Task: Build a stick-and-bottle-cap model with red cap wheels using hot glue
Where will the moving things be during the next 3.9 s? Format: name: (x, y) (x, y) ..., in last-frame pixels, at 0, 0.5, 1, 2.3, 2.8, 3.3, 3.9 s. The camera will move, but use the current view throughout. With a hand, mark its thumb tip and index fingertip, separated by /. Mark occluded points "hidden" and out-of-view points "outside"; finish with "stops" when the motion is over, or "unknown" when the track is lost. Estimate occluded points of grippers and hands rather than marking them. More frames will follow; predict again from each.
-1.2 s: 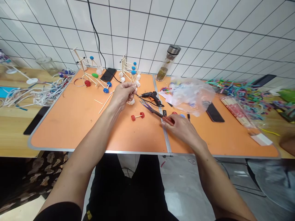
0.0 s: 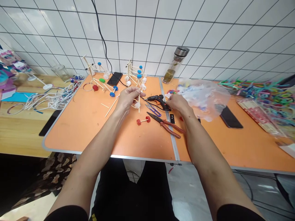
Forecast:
short wooden stick: (139, 103) (139, 102) (139, 102) (146, 104) (146, 103) (145, 103) (145, 97)
cut wooden stick piece: hidden hidden (168, 94) (146, 95) (146, 95) (144, 96) (143, 92)
left hand: (142, 89)/(140, 92) (144, 89)/(140, 92) (142, 89)/(139, 92) (149, 90)/(145, 92) (149, 89)/(145, 91) (146, 88)/(142, 91) (148, 88)/(142, 88)
right hand: (169, 103)/(168, 104) (171, 104)/(170, 101) (170, 99)/(167, 94) (142, 96)/(146, 94) (142, 96)/(146, 95) (141, 97)/(145, 98) (141, 98)/(146, 103)

